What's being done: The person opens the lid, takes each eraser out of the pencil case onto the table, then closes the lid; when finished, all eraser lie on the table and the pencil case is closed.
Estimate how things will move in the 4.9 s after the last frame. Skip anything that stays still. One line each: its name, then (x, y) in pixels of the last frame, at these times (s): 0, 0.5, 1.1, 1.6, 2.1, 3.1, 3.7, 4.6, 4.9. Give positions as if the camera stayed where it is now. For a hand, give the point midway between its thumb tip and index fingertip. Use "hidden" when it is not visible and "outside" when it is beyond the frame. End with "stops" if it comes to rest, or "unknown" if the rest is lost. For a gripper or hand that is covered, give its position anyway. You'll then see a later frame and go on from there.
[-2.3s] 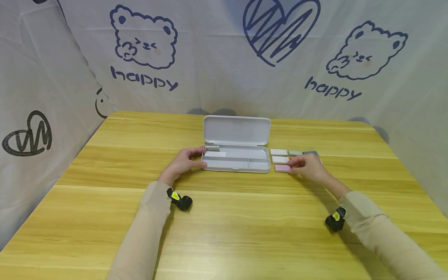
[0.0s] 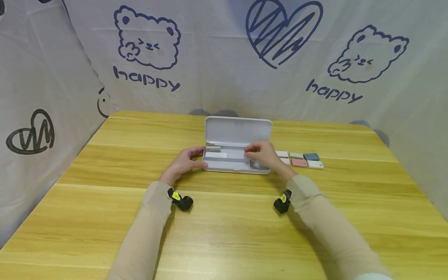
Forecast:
small grey eraser: (214, 149) (214, 149) (214, 149) (214, 149) (214, 149) (220, 144) (229, 147) (250, 150) (260, 152)
right hand: (242, 152) (230, 148) (219, 147) (216, 148) (218, 148) (223, 142) (233, 145) (254, 147) (263, 149)

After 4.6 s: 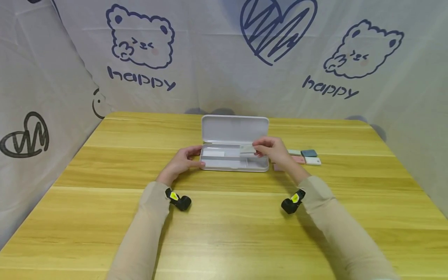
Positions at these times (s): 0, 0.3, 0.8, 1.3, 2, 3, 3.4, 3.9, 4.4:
small grey eraser: (247, 149) (257, 150) (274, 153) (283, 159) (298, 164) stops
right hand: (251, 146) (260, 147) (276, 151) (284, 156) (298, 160) (299, 166) (299, 166) (299, 165) (291, 158)

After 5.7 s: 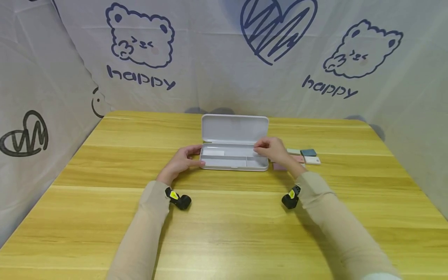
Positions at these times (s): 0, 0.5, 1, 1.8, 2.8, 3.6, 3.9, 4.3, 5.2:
long white eraser: (214, 152) (214, 152) (214, 152) (214, 152) (214, 152) (214, 152) (217, 151) (226, 149) (257, 148)
right hand: (252, 148) (238, 146) (226, 148) (221, 153) (221, 150) (220, 148) (222, 147) (232, 146) (263, 145)

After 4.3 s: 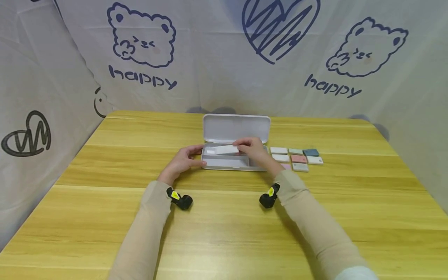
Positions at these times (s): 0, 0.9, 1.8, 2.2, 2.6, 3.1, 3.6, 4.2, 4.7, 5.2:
long white eraser: (227, 149) (259, 148) (295, 156) (313, 159) (321, 164) (322, 167) stops
right hand: (234, 146) (265, 145) (298, 153) (315, 155) (324, 160) (323, 164) (323, 165) (322, 166) (318, 157) (305, 152)

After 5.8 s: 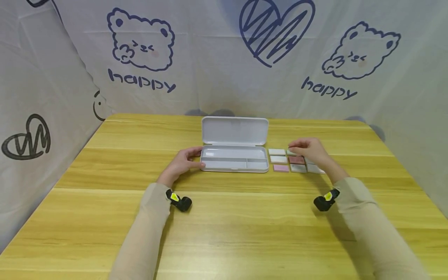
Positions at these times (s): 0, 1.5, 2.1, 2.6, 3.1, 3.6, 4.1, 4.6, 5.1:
white pencil case lid: (235, 131) (235, 131) (235, 131) (234, 131) (235, 136) (234, 143) (233, 152) stops
right hand: (285, 147) (245, 124) (236, 123) (236, 122) (238, 126) (238, 140) (237, 156) (237, 161) (237, 163)

